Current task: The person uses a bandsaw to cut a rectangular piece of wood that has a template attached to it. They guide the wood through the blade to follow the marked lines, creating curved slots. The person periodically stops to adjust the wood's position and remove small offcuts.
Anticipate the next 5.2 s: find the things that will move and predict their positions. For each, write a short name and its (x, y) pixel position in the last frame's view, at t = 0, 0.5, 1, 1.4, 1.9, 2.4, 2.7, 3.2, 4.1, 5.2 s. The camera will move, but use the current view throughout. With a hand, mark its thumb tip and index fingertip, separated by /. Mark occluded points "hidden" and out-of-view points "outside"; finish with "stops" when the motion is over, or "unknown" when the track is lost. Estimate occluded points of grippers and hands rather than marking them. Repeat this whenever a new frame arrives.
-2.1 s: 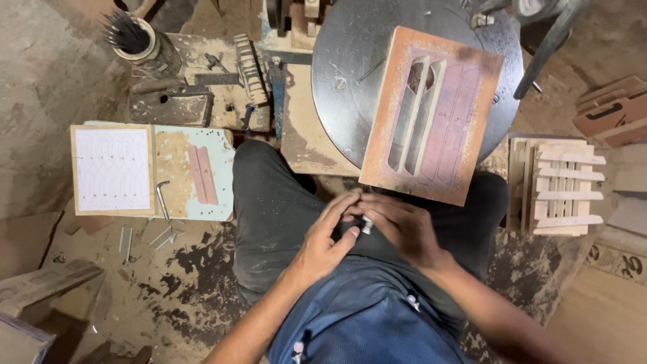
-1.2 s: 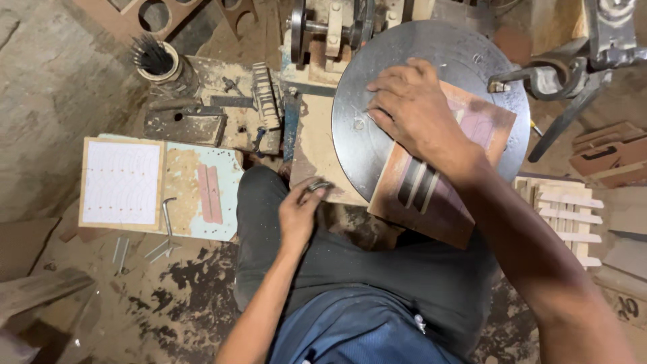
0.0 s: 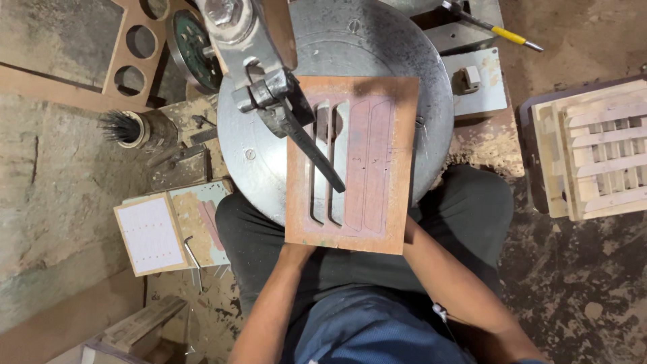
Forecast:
wooden board with pink template: (352, 164) (332, 154) (341, 145) (336, 147) (328, 152) stops
thin saw blade with metal holder: hidden hidden hidden hidden hidden (235, 141) (228, 152) (245, 170) (255, 159) (246, 160)
left hand: (339, 216)/(311, 182) (342, 211)/(320, 176) (332, 206)/(321, 177) (328, 210)/(319, 185) (315, 187)/(305, 163) (297, 175)/(285, 162) (297, 173)/(283, 163) (305, 153)/(290, 144) (304, 143)/(293, 135) (289, 189)/(283, 180)
right hand: (370, 169)/(371, 160) (373, 241)/(383, 192) (384, 232)/(395, 191) (383, 232)/(392, 192) (406, 173)/(412, 156) (333, 156)/(336, 139) (338, 145)/(331, 135) (320, 147)/(309, 147) (320, 147)/(308, 145) (318, 144)/(310, 140)

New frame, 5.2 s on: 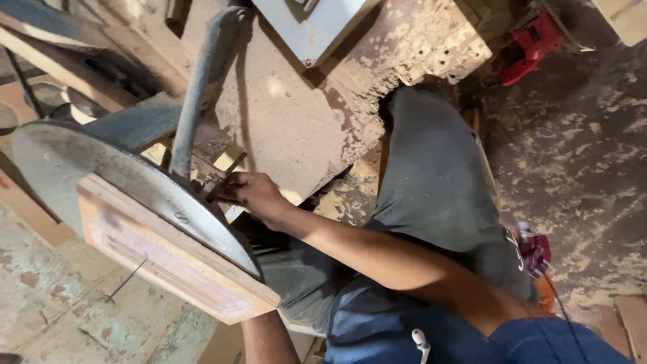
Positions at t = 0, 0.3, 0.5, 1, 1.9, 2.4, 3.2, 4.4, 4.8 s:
wooden board with pink template: (170, 253) (170, 253) (170, 253) (103, 359) (138, 305) (141, 274) (87, 359) outside (75, 336)
thin saw blade with metal holder: (127, 279) (119, 281) (156, 266) (164, 265) (178, 264) hidden hidden hidden hidden
left hand: (217, 249)/(218, 234) (210, 255)/(212, 239) (161, 289)/(160, 273) (144, 328)/(120, 302) (130, 311)/(120, 284) (123, 308)/(97, 288) outside/(4, 329) outside outside/(112, 318)
right hand: (222, 189)/(215, 186) (238, 170)/(235, 161) (260, 174)/(258, 157) outside (135, 306)/(129, 308) (159, 339)/(162, 289) outside outside (433, 245)/(420, 214)

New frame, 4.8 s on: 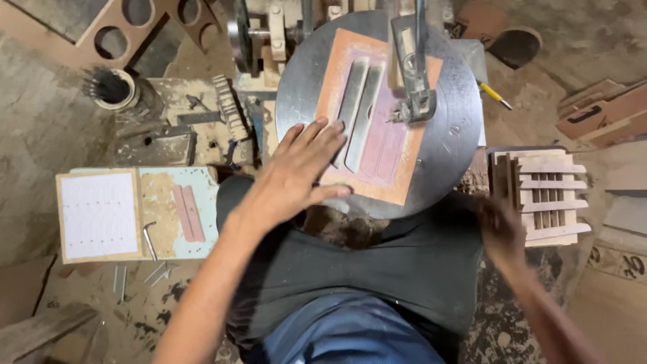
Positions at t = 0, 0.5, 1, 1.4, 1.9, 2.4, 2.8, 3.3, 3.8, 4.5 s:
wooden board with pink template: (374, 116) (374, 108) (377, 103) (368, 108) (362, 107) (360, 108) (360, 108) (360, 106) stops
left hand: (353, 195)/(345, 128) (364, 195)/(371, 133) (366, 191)/(372, 129) (367, 199)/(369, 134) (368, 200)/(368, 135) (369, 197)/(366, 135) (371, 196)/(367, 134) (372, 195)/(367, 134) (371, 195)/(367, 132) (368, 193)/(366, 129)
right hand: (480, 200)/(480, 188) (463, 127)/(464, 114) (405, 152)/(423, 120) (408, 148)/(419, 117) (407, 144)/(415, 112) (407, 141)/(413, 110) (407, 139)/(413, 107) (408, 138)/(413, 108) (407, 137)/(413, 113) (407, 135)/(410, 117)

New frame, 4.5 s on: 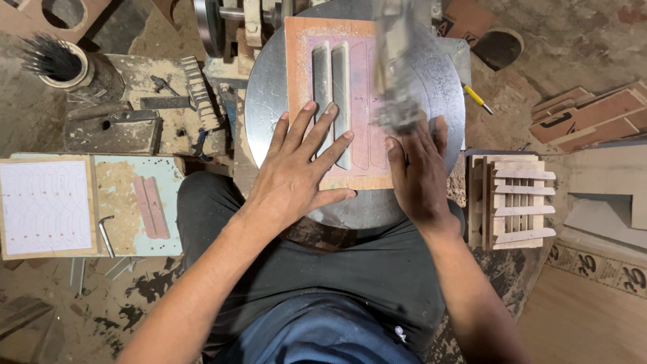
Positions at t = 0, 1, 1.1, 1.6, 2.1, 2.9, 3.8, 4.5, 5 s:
wooden board with pink template: (347, 104) (345, 95) (345, 95) (345, 89) (345, 86) (348, 82) (336, 74) (316, 103) (307, 145)
right hand: (392, 141)/(397, 122) (393, 139)/(392, 129) (395, 139)/(393, 129) (393, 134)/(396, 133) (393, 131)/(398, 117) (399, 127)/(402, 103) (371, 156)/(393, 131) (374, 159)/(400, 121) (385, 157)/(394, 127)

